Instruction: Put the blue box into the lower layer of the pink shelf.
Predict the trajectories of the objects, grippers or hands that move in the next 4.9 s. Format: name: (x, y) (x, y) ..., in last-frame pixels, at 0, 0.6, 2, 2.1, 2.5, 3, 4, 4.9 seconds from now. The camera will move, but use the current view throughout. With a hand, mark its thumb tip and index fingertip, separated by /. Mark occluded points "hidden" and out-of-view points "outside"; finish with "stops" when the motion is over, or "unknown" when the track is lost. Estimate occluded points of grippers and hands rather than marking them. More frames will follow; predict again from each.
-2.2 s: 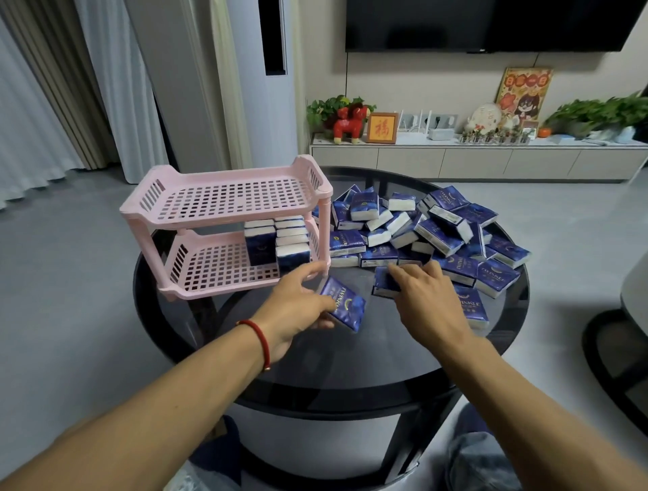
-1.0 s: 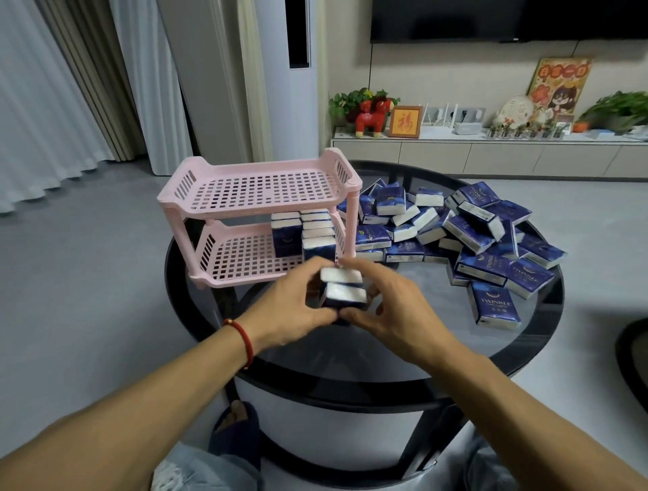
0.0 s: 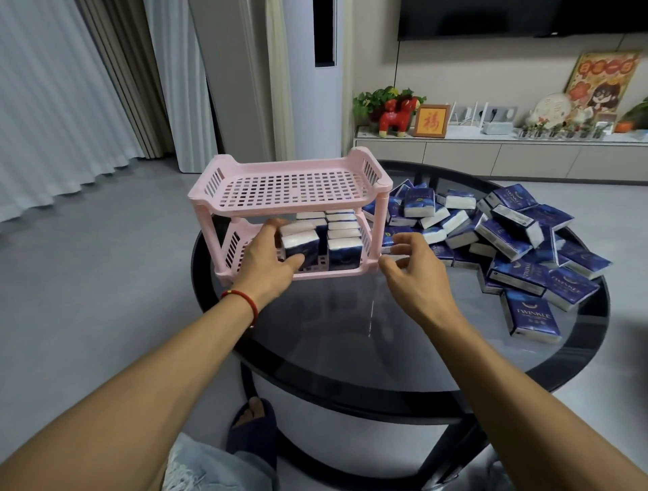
blue tissue pack: (297, 232) (311, 230) stops
blue tissue pack: (301, 249) (311, 249) (314, 239) stops
blue tissue pack: (532, 316) (532, 316) (525, 311) (524, 310) (458, 324) (303, 252) (312, 254) (314, 253)
left hand: (303, 255)/(292, 227) (315, 261)/(303, 223) (310, 286)/(303, 246) (326, 297)/(323, 253) (417, 313)/(411, 302) (296, 255)/(303, 228) (306, 258)/(313, 233) (375, 299)/(392, 267)
right hand: (382, 254)/(393, 236) (349, 258)/(362, 224) (483, 294)/(500, 287) (506, 317)/(541, 309) (443, 348)/(467, 325) (368, 292)/(367, 261) (354, 279)/(340, 237) (520, 242)/(539, 211)

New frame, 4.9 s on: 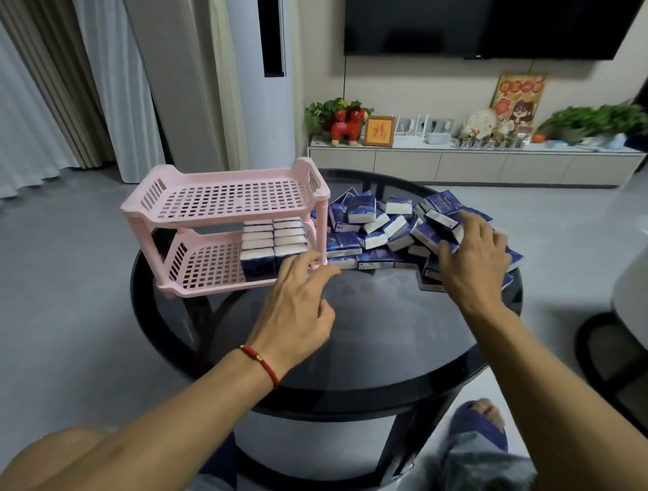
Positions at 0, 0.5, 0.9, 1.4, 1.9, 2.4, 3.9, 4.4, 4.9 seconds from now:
pink two-tier plastic shelf: (232, 226) (232, 226) (232, 226) (232, 226) (232, 226) (232, 226) (245, 227) (244, 233) (246, 235)
blue tissue pack: (443, 223) (438, 215) (367, 289) (332, 292) (317, 303) (303, 282) (224, 237) (227, 233) (229, 230)
blue tissue pack: (428, 237) (428, 237) (428, 237) (428, 237) (348, 294) (321, 299) (231, 256) (231, 247) (232, 245)
left hand: (320, 303)/(334, 272) (355, 281)/(366, 258) (363, 288)/(366, 249) (337, 291)/(324, 276) (325, 271)/(338, 274) (308, 310)/(306, 266) (226, 266)/(209, 232) (230, 261)/(222, 235) (242, 258)/(235, 242)
right hand: (447, 242)/(460, 214) (460, 220)/(447, 229) (379, 264)/(372, 254) (424, 248)/(439, 234) (364, 307)/(336, 271) (330, 311)/(322, 259) (329, 232)/(328, 224) (330, 233)/(327, 227) (332, 235)/(329, 232)

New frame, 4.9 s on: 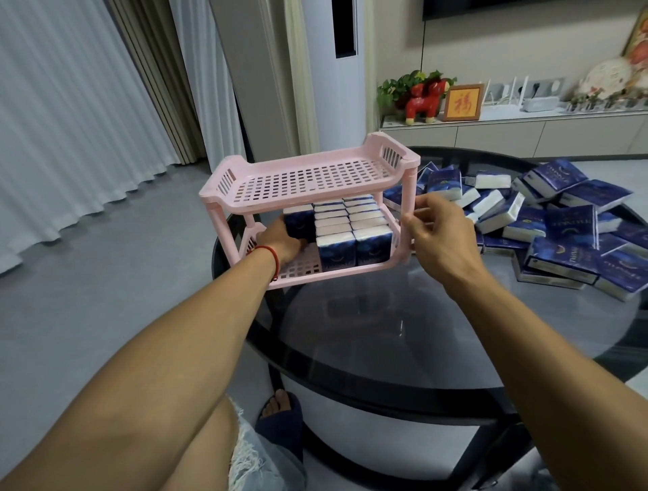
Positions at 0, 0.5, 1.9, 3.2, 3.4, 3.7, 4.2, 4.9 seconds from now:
blue tissue pack: (563, 259) (563, 259) (475, 284) (401, 281) (376, 272) (296, 241) (297, 224) (299, 217)
blue tissue pack: (621, 273) (621, 273) (619, 267) (407, 307) (381, 300) (302, 262) (303, 242) (301, 236)
left hand: (309, 238)/(303, 222) (304, 246)/(291, 221) (467, 271)/(470, 252) (411, 326)/(406, 272) (378, 312)/(379, 263) (302, 277)/(296, 233) (303, 251)/(294, 220) (299, 254)/(295, 222)
right hand: (406, 213)/(402, 209) (410, 217)/(407, 213) (608, 279)/(627, 255) (417, 302)/(409, 263) (394, 294)/(392, 253) (410, 224)/(419, 208) (408, 213)/(405, 214) (408, 214)/(405, 214)

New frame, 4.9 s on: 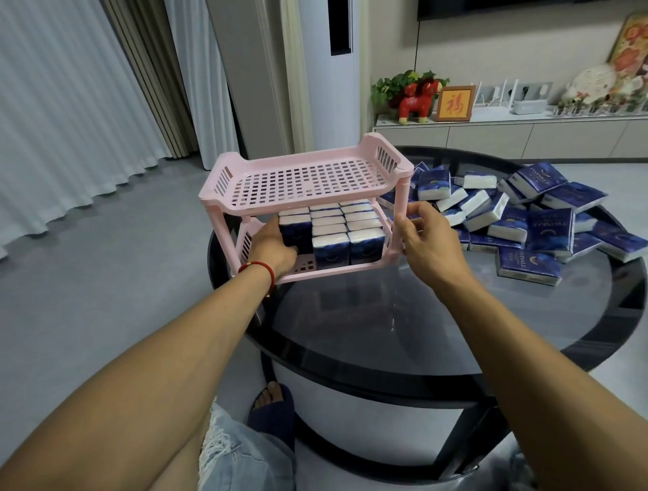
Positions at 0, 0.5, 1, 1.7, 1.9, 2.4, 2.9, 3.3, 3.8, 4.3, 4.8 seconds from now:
blue tissue pack: (296, 232) (295, 225) (294, 228) (290, 220) stops
blue tissue pack: (529, 265) (529, 265) (529, 265) (510, 273) (475, 286) (430, 282) (413, 280) (415, 258) (387, 272) (285, 238) (284, 229)
blue tissue pack: (551, 232) (551, 232) (551, 232) (551, 232) (551, 232) (539, 259) (496, 295) (430, 277) (389, 297) (288, 261) (290, 247)
left hand: (293, 249)/(290, 218) (300, 240)/(294, 213) (305, 244)/(286, 212) (395, 292)/(399, 269) (458, 286)/(445, 271) (430, 293)/(427, 265) (414, 293)/(411, 247) (432, 288)/(418, 248) (390, 310)/(388, 266) (291, 269)/(287, 234) (290, 253)/(282, 226)
right hand: (399, 211)/(396, 212) (393, 215)/(392, 216) (395, 230)/(396, 221) (495, 282)/(516, 272) (453, 309)/(471, 271) (537, 274)/(540, 252) (488, 314)/(500, 280) (405, 312)/(447, 277) (397, 291)/(393, 262) (391, 239)/(395, 240) (390, 228)/(395, 226)

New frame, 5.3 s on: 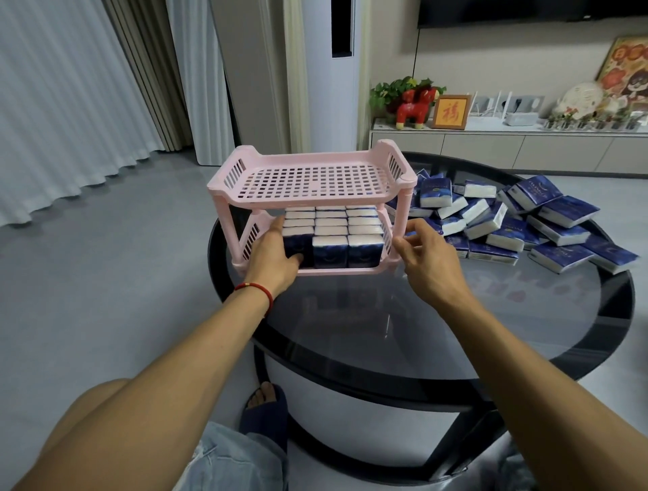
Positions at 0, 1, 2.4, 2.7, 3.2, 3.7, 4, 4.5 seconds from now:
blue tissue pack: (298, 245) (296, 245) (299, 230) stops
blue tissue pack: hidden (436, 237) (295, 252) stops
blue tissue pack: (486, 221) (486, 221) (486, 221) (486, 221) (486, 221) (486, 221) (486, 221) (519, 254)
blue tissue pack: (560, 257) (560, 257) (560, 257) (560, 257) (560, 257) (560, 257) (560, 257) (545, 266)
left hand: (300, 255)/(293, 217) (296, 262)/(280, 220) (284, 252)/(292, 230) (313, 256)/(296, 227) (317, 249)/(295, 222) (314, 268)/(282, 218) (327, 291)/(329, 249) (435, 302)/(439, 278)
right hand: (395, 235)/(395, 235) (448, 228)/(450, 251) (382, 252)/(400, 223) (369, 245)/(385, 232) (372, 234)/(377, 237) (424, 254)/(435, 239) (490, 257)/(506, 222) (550, 250)/(532, 250)

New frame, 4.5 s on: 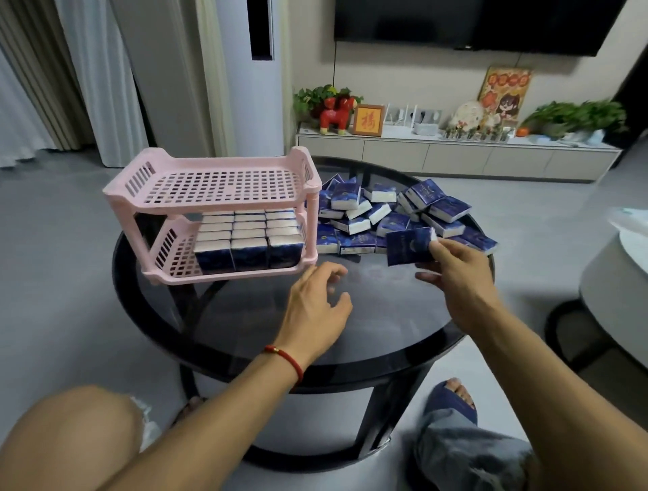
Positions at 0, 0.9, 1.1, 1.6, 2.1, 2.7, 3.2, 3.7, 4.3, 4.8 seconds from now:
pink two-tier plastic shelf: (220, 214) (220, 214) (220, 214) (220, 214) (220, 214) (230, 204) (221, 203) stops
blue tissue pack: (410, 246) (338, 283) (337, 285) (316, 275) (306, 272) (192, 219) (171, 208) (182, 212) (186, 208) hidden
blue tissue pack: (435, 254) (416, 270) (401, 269) (320, 290) (300, 300) (187, 252) (173, 235) (186, 232) (191, 229) (181, 226)
left hand: (346, 293)/(348, 272) (340, 282)/(325, 250) (340, 287)/(331, 246) (323, 289)/(310, 250) (194, 266)/(175, 260) (148, 231)/(155, 240) (138, 225)/(149, 237) stops
right hand: (434, 241)/(421, 242) (422, 279)/(426, 277) (408, 274)/(407, 268) (335, 298)/(335, 272) (302, 297)/(309, 267) (191, 248)/(200, 228) (157, 227)/(183, 210) (183, 225)/(193, 213) (187, 226)/(194, 201) (165, 208)/(189, 206)

